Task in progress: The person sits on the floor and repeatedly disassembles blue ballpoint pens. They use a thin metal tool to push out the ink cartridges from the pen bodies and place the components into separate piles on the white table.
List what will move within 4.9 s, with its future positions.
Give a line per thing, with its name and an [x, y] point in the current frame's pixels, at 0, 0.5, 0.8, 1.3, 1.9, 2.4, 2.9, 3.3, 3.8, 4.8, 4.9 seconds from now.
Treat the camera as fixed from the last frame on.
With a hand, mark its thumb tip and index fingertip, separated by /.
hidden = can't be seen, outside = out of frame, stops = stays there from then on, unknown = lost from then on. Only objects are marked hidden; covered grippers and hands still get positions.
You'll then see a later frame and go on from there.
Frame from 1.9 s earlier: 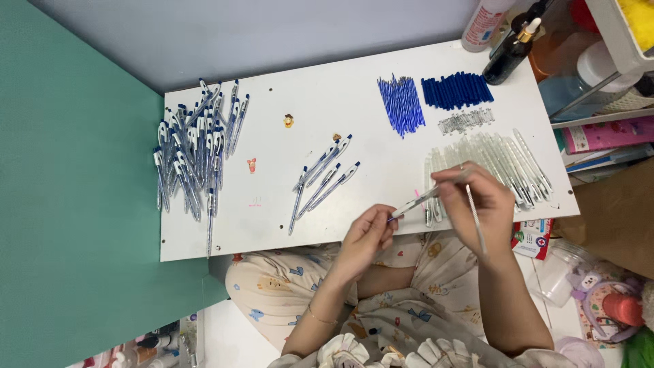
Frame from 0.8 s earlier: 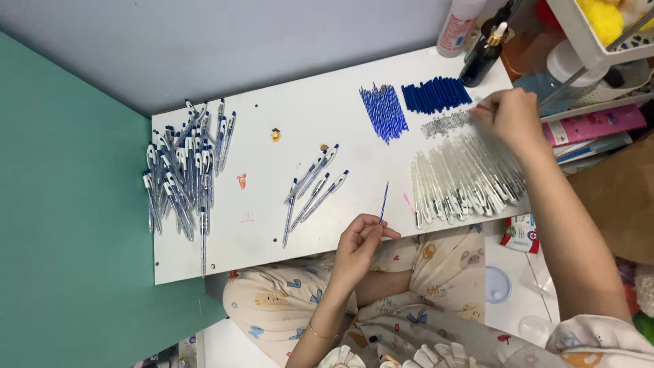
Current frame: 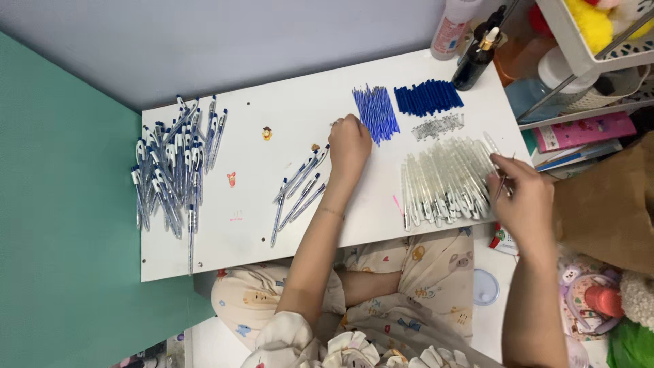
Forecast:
thin metal tool: [504, 178] [506, 184] [506, 186] [519, 219] [419, 229] [402, 241] [429, 236] [423, 235] [425, 237] [428, 239] [424, 248]
blue ink refill: [368, 142] [366, 111] hidden hidden hidden hidden hidden hidden hidden hidden hidden
clear ballpoint pen with white clip: [300, 199] [300, 199] [300, 199] [300, 201] [345, 212] [360, 219] [359, 220] [367, 241] [348, 242] [381, 212] [396, 220]
dark blue pen plunger: hidden hidden hidden hidden [347, 181] [360, 187] [358, 189] [388, 224] [462, 82] hidden hidden
left hand: [356, 126]/[358, 133] [367, 122]/[363, 121] [362, 128]/[357, 128] [316, 198]/[326, 181] [342, 216]/[347, 198] [356, 227]/[358, 205] [356, 229]/[358, 206] [374, 245]/[383, 228] [355, 245]/[363, 221] [334, 213]/[334, 209] [349, 215]/[351, 211]
right hand: [493, 177]/[491, 156] [493, 177]/[496, 165] [497, 176]/[496, 166] [506, 185]/[500, 169] [385, 218]/[385, 216] [365, 223]/[365, 223] [385, 220]/[375, 220] [394, 215]/[388, 219] [474, 89]/[471, 87] [398, 246]/[383, 211] [390, 245]/[386, 208]

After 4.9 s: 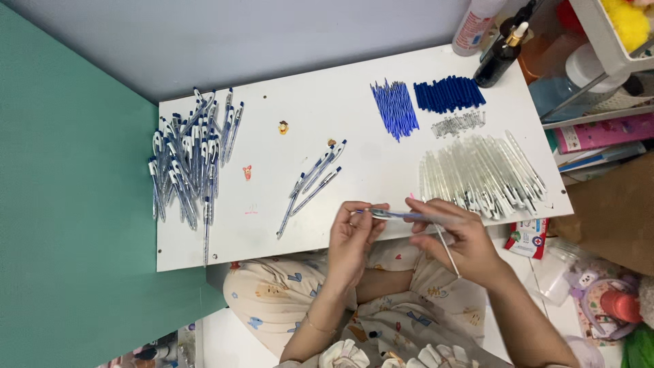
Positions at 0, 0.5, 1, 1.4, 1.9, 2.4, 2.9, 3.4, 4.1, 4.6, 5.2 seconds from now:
thin metal tool: [445, 245] [570, 228] [454, 236] [381, 232] [425, 218] [473, 203] [523, 187] [532, 193] [511, 216] [428, 234] [427, 251]
clear ballpoint pen with white clip: [414, 217] [532, 182] hidden hidden hidden hidden hidden hidden hidden hidden hidden
blue ink refill: [383, 214] [414, 224] [362, 190] [348, 188] [347, 185] [374, 158] [379, 109] [381, 106] hidden hidden hidden
clear ballpoint pen with white clip: [316, 191] [316, 191] [316, 191] [316, 191] [316, 191] [316, 191] [316, 191] [316, 191] [317, 180] [355, 224] [369, 243]
dark blue pen plunger: hidden hidden hidden hidden hidden hidden hidden hidden hidden [348, 187] [365, 205]
left hand: [367, 210]/[369, 207] [397, 239]/[404, 237] [352, 207]/[359, 208] [344, 204]/[352, 204] [346, 203]/[348, 203] [372, 179]/[376, 175] [376, 120]/[379, 123] [381, 117]/[377, 114] [331, 180]/[335, 172] [342, 197]/[354, 187] [358, 212]/[373, 207]
right hand: [409, 241]/[407, 204] [581, 177]/[550, 167] [422, 218]/[421, 212] [377, 236]/[362, 221] [482, 140]/[479, 137] [489, 114]/[492, 122] [517, 182]/[513, 165] [529, 188]/[519, 173] [479, 202]/[471, 195] [391, 224]/[393, 224] [383, 239]/[385, 240]

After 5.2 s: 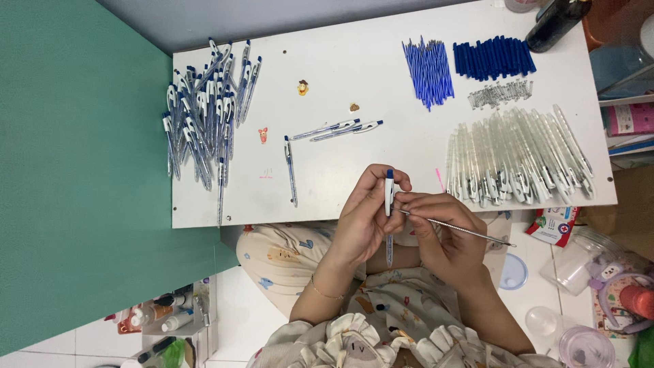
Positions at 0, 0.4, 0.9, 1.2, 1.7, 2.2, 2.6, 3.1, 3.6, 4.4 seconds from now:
thin metal tool: [456, 228] [458, 237] [457, 243] [462, 246] [466, 257] [503, 245] [493, 232] [477, 228] [469, 227] [549, 74]
clear ballpoint pen with white clip: [389, 215] [389, 218] [389, 219] [388, 223] [393, 227] [395, 226] [408, 242] [396, 243] [395, 250] [389, 243]
dark blue pen plunger: [389, 174] [390, 179] [392, 178] [391, 181] [395, 186] [410, 194] [439, 221] [426, 222] [432, 223] [541, 47]
left hand: [382, 181]/[399, 176] [381, 185]/[396, 183] [382, 187]/[398, 181] [384, 189]/[398, 183] [387, 192]/[403, 188] [393, 206]/[399, 199] [413, 231]/[429, 223] [411, 227]/[423, 231] [417, 221]/[425, 229] [382, 200]/[394, 203]
right hand: [408, 212]/[409, 212] [406, 216]/[406, 216] [409, 218]/[411, 219] [406, 221]/[409, 222] [411, 229]/[409, 230] [471, 211]/[451, 198] [446, 209]/[440, 210] [434, 217]/[422, 214] [437, 222]/[426, 219] [546, 60]/[540, 52]

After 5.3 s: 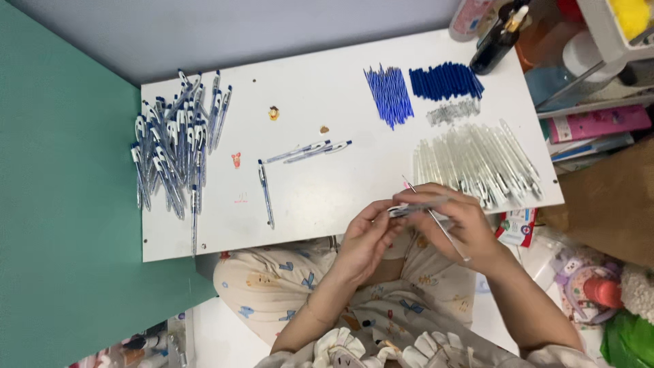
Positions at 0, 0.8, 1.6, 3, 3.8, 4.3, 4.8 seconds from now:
thin metal tool: [436, 220] [472, 222] [496, 91] [500, 102] [487, 84] [491, 90] [469, 128]
dark blue pen plunger: [476, 82] [476, 82] [476, 82] [488, 72] [479, 71] [479, 71] hidden
blue ink refill: hidden [411, 216] [380, 160] [375, 89] [375, 89] [375, 89] hidden
left hand: [385, 212]/[395, 203] [398, 227]/[409, 224] [378, 184]/[382, 182] [380, 98]/[376, 95] [381, 99]/[377, 96] [381, 96]/[373, 89] [275, 199]/[255, 200]
right hand: [410, 218]/[399, 200] [425, 198]/[427, 195] [488, 103]/[489, 106] [495, 103]/[486, 91] [491, 81]/[475, 74] [490, 90]/[481, 87] [541, 182]/[541, 164]

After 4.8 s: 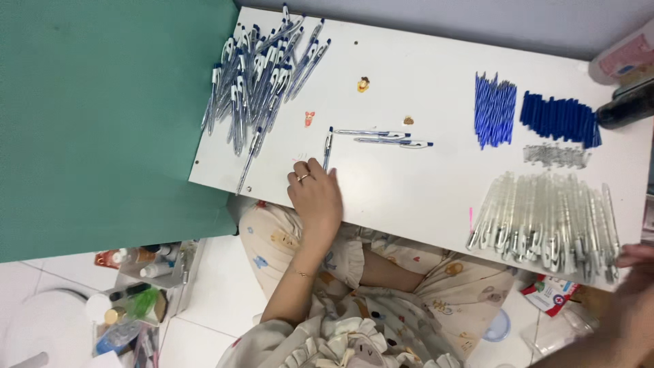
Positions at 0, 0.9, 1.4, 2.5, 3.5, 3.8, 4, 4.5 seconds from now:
thin metal tool: [576, 182] [476, 268] [472, 283] [504, 279] [528, 245] [513, 241] [514, 231] hidden
clear ballpoint pen with white clip: [326, 159] [419, 218] [418, 226] [439, 243] [440, 253] [432, 254] [431, 235] [405, 236]
dark blue pen plunger: [331, 129] [456, 194] [452, 199] [488, 233] [493, 230] [481, 229] [486, 212] [602, 102]
left hand: [332, 172]/[314, 166] [414, 238]/[421, 223] [414, 247]/[419, 231] [429, 259]/[435, 244] [429, 272]/[438, 276] [417, 273]/[422, 283] [434, 250]/[446, 240] [416, 249]/[430, 224]
right hand: [624, 268]/[633, 250] [447, 237]/[447, 237] [446, 244]/[445, 247] [490, 239]/[478, 221] [496, 229]/[485, 224] [487, 227]/[472, 225] [475, 215]/[484, 213] [592, 103]/[601, 104]

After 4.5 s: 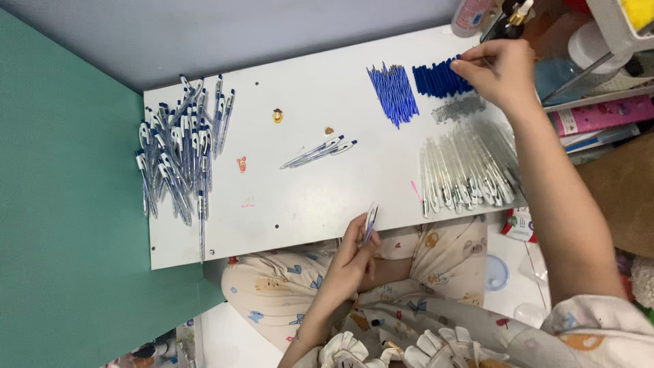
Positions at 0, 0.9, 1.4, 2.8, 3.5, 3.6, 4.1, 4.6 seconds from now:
thin metal tool: hidden hidden [471, 217] hidden [521, 163] [520, 166] [513, 170] [556, 209]
clear ballpoint pen with white clip: [366, 233] [369, 224] [431, 205] hidden hidden hidden hidden hidden
blue ink refill: hidden hidden hidden [404, 197] [377, 105] [378, 101] [382, 101] hidden
clear ballpoint pen with white clip: [313, 151] [313, 151] [313, 151] [313, 151] [313, 151] [313, 151] [313, 151] [307, 169]
left hand: [373, 241]/[376, 215] [359, 220]/[348, 197] [389, 226]/[401, 227] [390, 223]/[396, 218] [372, 122]/[371, 134] [375, 119]/[373, 132] [393, 109]/[379, 128] [324, 165]/[319, 162]
right hand: [454, 62]/[461, 60] [445, 111]/[428, 101] [437, 195]/[424, 191] [471, 114]/[475, 109] [497, 172]/[508, 151] [496, 173]/[505, 156] [502, 170]/[510, 157] [530, 180]/[507, 185]

